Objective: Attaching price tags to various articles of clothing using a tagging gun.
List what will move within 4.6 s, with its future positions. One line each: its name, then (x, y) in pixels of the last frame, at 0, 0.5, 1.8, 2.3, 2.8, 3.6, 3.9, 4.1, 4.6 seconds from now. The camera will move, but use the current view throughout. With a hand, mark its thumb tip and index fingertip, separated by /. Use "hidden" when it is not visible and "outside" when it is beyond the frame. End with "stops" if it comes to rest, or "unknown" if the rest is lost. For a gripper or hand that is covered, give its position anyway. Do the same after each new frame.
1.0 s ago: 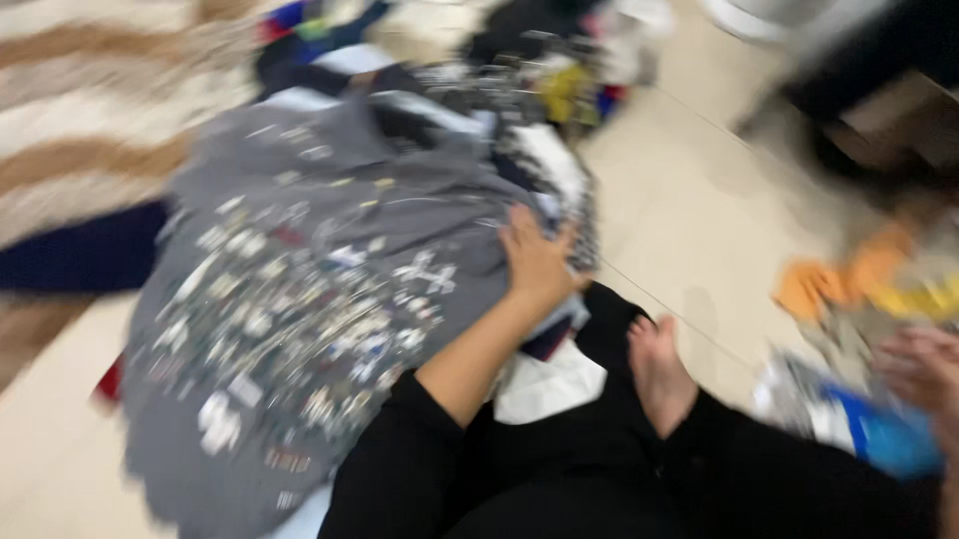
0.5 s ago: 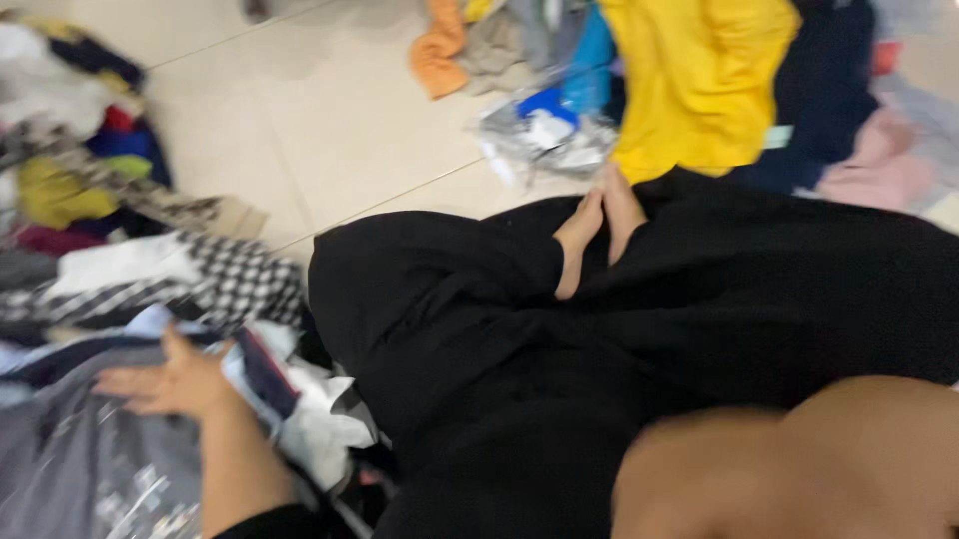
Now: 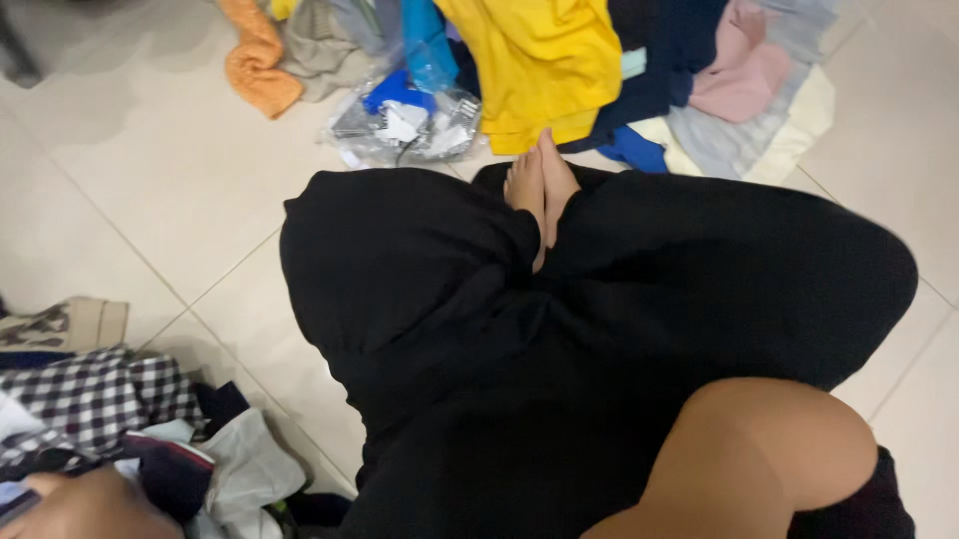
clear plastic bag with blue tagging gun and tags: (402, 120) (402, 120) (418, 127) (633, 32) (758, 19) (716, 99) stops
yellow polo shirt on hanger: (536, 63) (536, 63) (536, 63) (536, 63) (536, 63) outside outside outside outside
open white cardboard box: hidden hidden hidden (826, 272) (826, 272) (834, 225) (832, 202) (829, 163) (792, 91)

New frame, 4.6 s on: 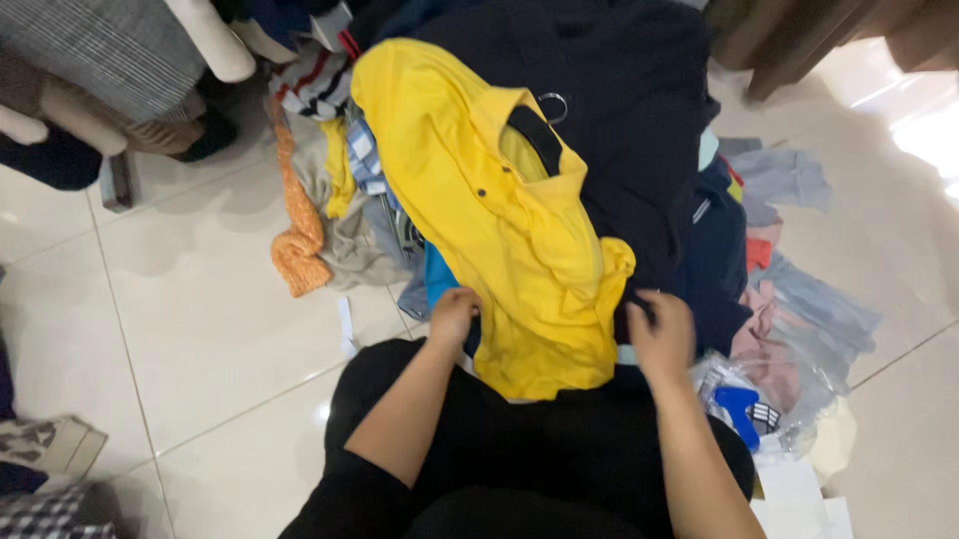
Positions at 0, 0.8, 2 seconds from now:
yellow polo shirt on hanger: (502, 232) (491, 294) (544, 357)
left hand: (474, 306)/(477, 302) (501, 407)/(512, 395) (504, 404)/(505, 406)
right hand: (639, 312)/(651, 301) (651, 406)/(668, 392) (586, 462)/(595, 457)

